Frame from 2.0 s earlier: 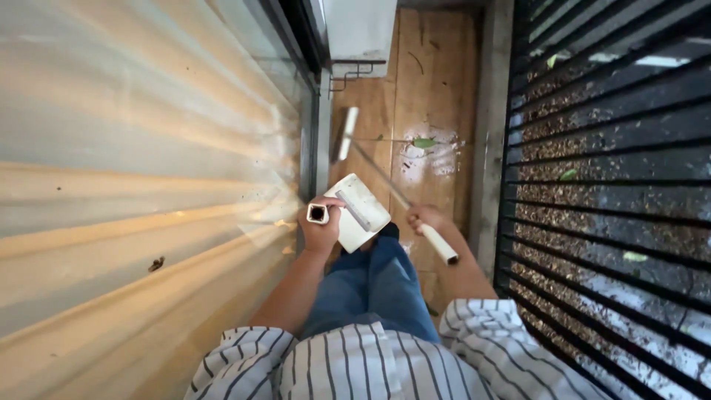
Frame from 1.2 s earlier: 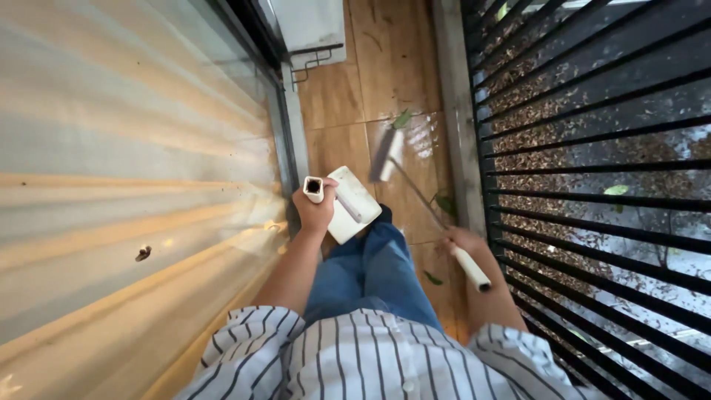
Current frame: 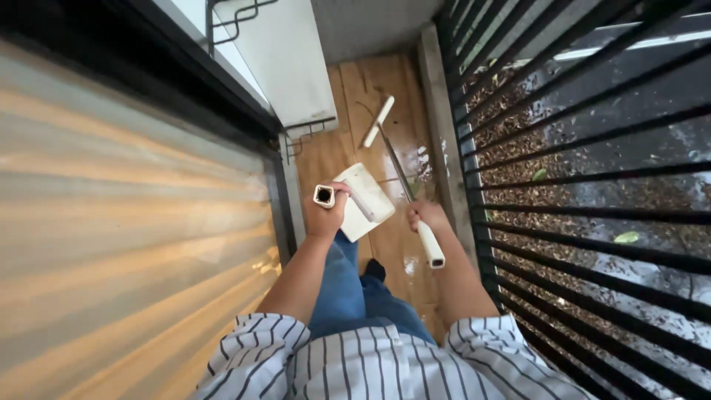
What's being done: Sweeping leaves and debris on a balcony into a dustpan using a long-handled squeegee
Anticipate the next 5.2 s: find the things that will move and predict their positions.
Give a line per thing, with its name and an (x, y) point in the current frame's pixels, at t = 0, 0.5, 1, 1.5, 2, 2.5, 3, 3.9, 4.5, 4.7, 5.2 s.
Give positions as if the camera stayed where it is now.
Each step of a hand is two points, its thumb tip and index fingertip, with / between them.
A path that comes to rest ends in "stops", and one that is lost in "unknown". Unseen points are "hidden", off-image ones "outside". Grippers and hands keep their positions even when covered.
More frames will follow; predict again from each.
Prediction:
long-handled white squeegee broom: (401, 178) (378, 112) (385, 85) (393, 109) (396, 148) (402, 180) (406, 262) (393, 228) (437, 298) (438, 355) (434, 333)
white long-handled dustpan: (358, 201) (342, 127) (321, 103) (353, 99) (357, 108) (362, 159) (368, 241) (352, 239) (406, 330) (408, 365) (407, 395)
pile of green leaves: hidden hidden hidden hidden hidden hidden (432, 248) (432, 248) (432, 248) (452, 285) (461, 346)
left hand: (343, 191)/(348, 193) (336, 136)/(343, 136) (332, 114)/(336, 115) (352, 98)/(357, 101) (345, 105)/(351, 107) (341, 159)/(348, 162) (337, 231)/(346, 232) (322, 244)/(329, 244) (371, 333)/(378, 335) (374, 356)/(382, 357) (381, 375)/(389, 376)
right hand: (409, 211)/(410, 226) (384, 143)/(385, 145) (399, 113)/(402, 111) (388, 146)/(384, 149) (383, 167)/(379, 167) (391, 195)/(394, 201) (384, 276)/(382, 282) (385, 254)/(384, 259) (428, 315)/(431, 325) (425, 367)/(427, 377) (425, 350)/(429, 360)

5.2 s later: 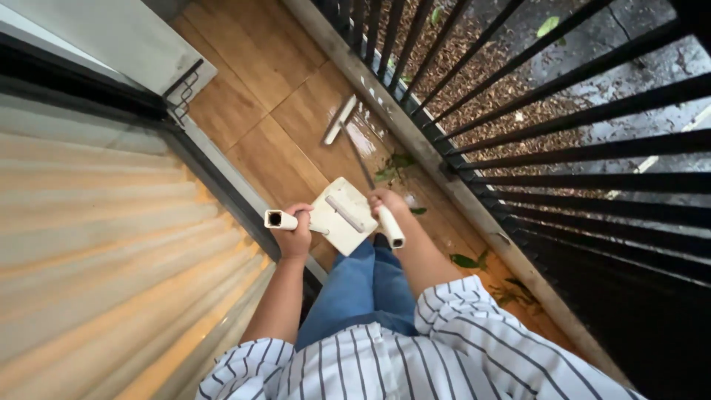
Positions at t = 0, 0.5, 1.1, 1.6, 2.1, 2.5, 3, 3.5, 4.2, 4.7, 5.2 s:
long-handled white squeegee broom: (366, 172) (405, 228) (468, 287) (446, 286) (496, 353) outside outside outside outside outside outside
white long-handled dustpan: (339, 217) (339, 235) (423, 308) (441, 350) (460, 376) outside outside outside outside outside outside
pile of green leaves: (394, 169) (420, 192) (491, 282) (491, 282) (491, 282) (491, 282) (491, 282) (499, 293) (506, 293) stops
left hand: (304, 212)/(311, 209) (332, 223)/(339, 230) (391, 315)/(398, 312) (401, 344)/(409, 341) (438, 362)/(445, 366) (437, 394)/outside outside outside outside outside outside
right hand: (368, 192)/(373, 197) (401, 239)/(405, 242) (468, 302)/(477, 305) (448, 309)/(454, 315) (492, 374)/(498, 376) outside outside outside outside outside outside

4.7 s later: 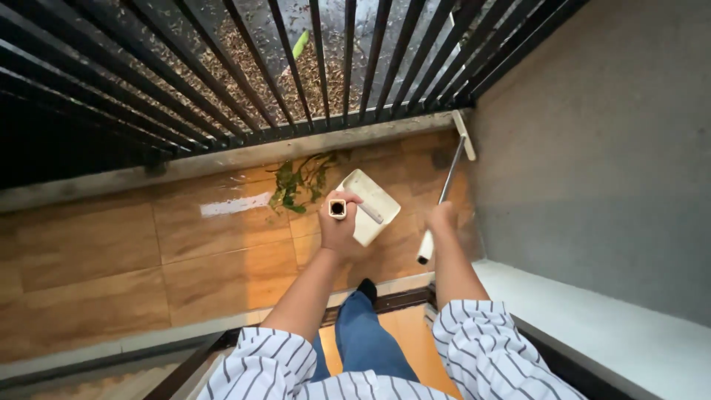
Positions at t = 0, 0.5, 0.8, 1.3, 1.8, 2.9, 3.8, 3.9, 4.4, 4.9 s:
long-handled white squeegee broom: (446, 189) (393, 218) (365, 248) (305, 250) (353, 233) (274, 239) (230, 259) (227, 257) (220, 263) (268, 243)
white long-handled dustpan: (363, 208) (332, 228) (277, 253) (191, 266) (177, 260) (150, 214) (155, 214) (152, 215) (149, 217) (150, 229)
pile of green leaves: (300, 182) (300, 182) (300, 182) (300, 182) (300, 182) (268, 189) (241, 204) (229, 211) (230, 213) (224, 211)
left hand: (349, 203)/(356, 204) (309, 222)/(318, 222) (254, 246)/(260, 244) (173, 260)/(178, 258) (170, 245)/(171, 242) (163, 199)/(163, 192) (165, 191)/(165, 187) (160, 193)/(160, 188) (155, 196)/(154, 190) (128, 213)/(127, 207)
right hand: (432, 214)/(436, 211) (395, 246)/(394, 244) (368, 277)/(370, 283) (311, 279)/(315, 275) (352, 271)/(357, 262) (274, 271)/(281, 260) (234, 298)/(236, 293) (242, 301)/(239, 291) (230, 297)/(229, 287) (268, 272)/(277, 267)

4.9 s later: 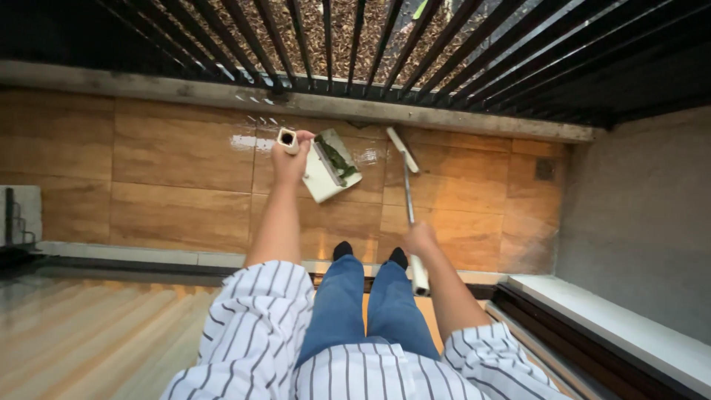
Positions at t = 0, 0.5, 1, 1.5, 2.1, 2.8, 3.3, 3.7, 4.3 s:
long-handled white squeegee broom: (410, 209) (385, 208) (373, 222) (452, 228) (371, 270) (361, 273) (364, 277) (400, 223) (333, 286)
white long-handled dustpan: (325, 166) (319, 164) (304, 173) (319, 209) (317, 242) (298, 258) (302, 256) (295, 264) (273, 279)
pile of green leaves: (337, 159) (325, 154) (305, 166) (328, 214) (320, 253) (290, 271) (298, 268) (290, 278) (262, 297)
left hand: (309, 144)/(313, 138) (293, 152)/(295, 146) (278, 164)/(281, 159) (307, 209)/(310, 204) (304, 236)/(305, 232) (282, 264)/(284, 257) (286, 264)/(279, 259) (274, 280)/(274, 277) (261, 271)/(261, 275)
right hand: (406, 236)/(410, 234) (395, 246)/(396, 236) (395, 263)/(391, 250) (450, 261)/(452, 256) (394, 304)/(390, 295) (386, 311)/(382, 296) (388, 308)/(387, 299) (411, 254)/(415, 253) (362, 308)/(357, 299)

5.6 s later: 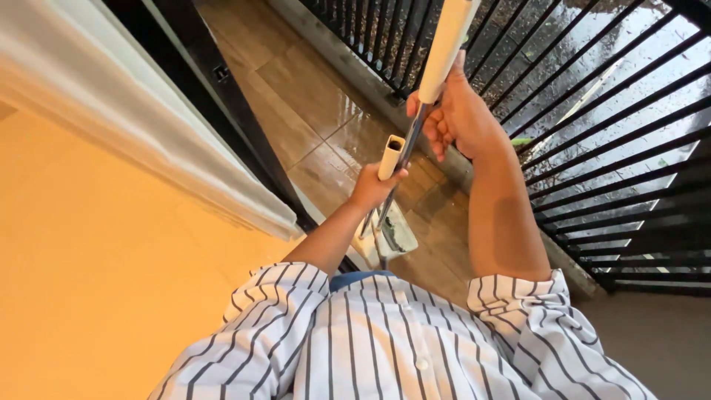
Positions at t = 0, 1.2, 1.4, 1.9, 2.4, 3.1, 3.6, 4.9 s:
long-handled white squeegee broom: (408, 144) (276, 145) (272, 143) (277, 173) (327, 230) (421, 322) (462, 362) (500, 386)
white long-handled dustpan: (384, 231) (289, 249) (284, 252) (288, 276) (314, 340) outside outside outside
pile of green leaves: (391, 234) (290, 248) (289, 252) (293, 276) (322, 342) outside outside outside
black-framed sliding glass door: (206, 83) (275, 42) (268, 55) (288, 102) (305, 166) (384, 251) (446, 292) (472, 300)
left hand: (406, 172)/(404, 167) (285, 183)/(280, 180) (280, 183)/(275, 181) (285, 210)/(282, 211) (327, 267)/(324, 267) (395, 353)/(387, 345) (426, 389)/(423, 372) outside/(454, 388)
right hand: (462, 57)/(409, 115) (296, 105)/(289, 111) (281, 110)/(283, 119) (290, 153)/(308, 151) (360, 211)/(378, 213) (509, 346)/(512, 364) outside outside

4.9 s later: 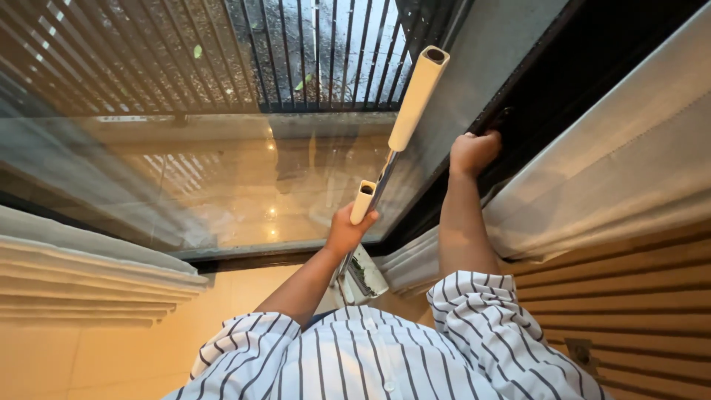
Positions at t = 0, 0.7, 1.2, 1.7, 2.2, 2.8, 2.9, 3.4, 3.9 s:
long-handled white squeegee broom: (384, 178) (361, 183) (339, 196) (328, 199) (327, 197) (298, 208) (274, 213) outside outside
white long-handled dustpan: (358, 276) (354, 277) (344, 290) (340, 286) (339, 284) (323, 303) (312, 314) (62, 354) outside
pile of green leaves: (362, 276) (358, 274) (348, 287) (343, 282) (341, 279) (326, 297) (314, 309) (64, 349) outside
black-framed sliding glass door: (317, 144) (299, 150) (292, 168) (295, 157) (291, 164) (255, 180) stops
cream pleated curtain: (83, 272) (83, 272) (83, 272) (83, 272) (83, 272) (83, 272) (83, 272) (83, 272) outside
left hand: (378, 213)/(371, 209) (362, 218)/(354, 215) (345, 231)/(337, 233) (336, 229)/(328, 230) (334, 228)/(326, 228) (310, 242)/(304, 242) (292, 245)/(286, 245) outside outside
right hand: (475, 132)/(485, 132) (485, 132)/(490, 124) (471, 147)/(495, 135) (470, 144)/(489, 136) (485, 131)/(489, 118) (424, 163)/(447, 146) (373, 175)/(381, 155) outside outside

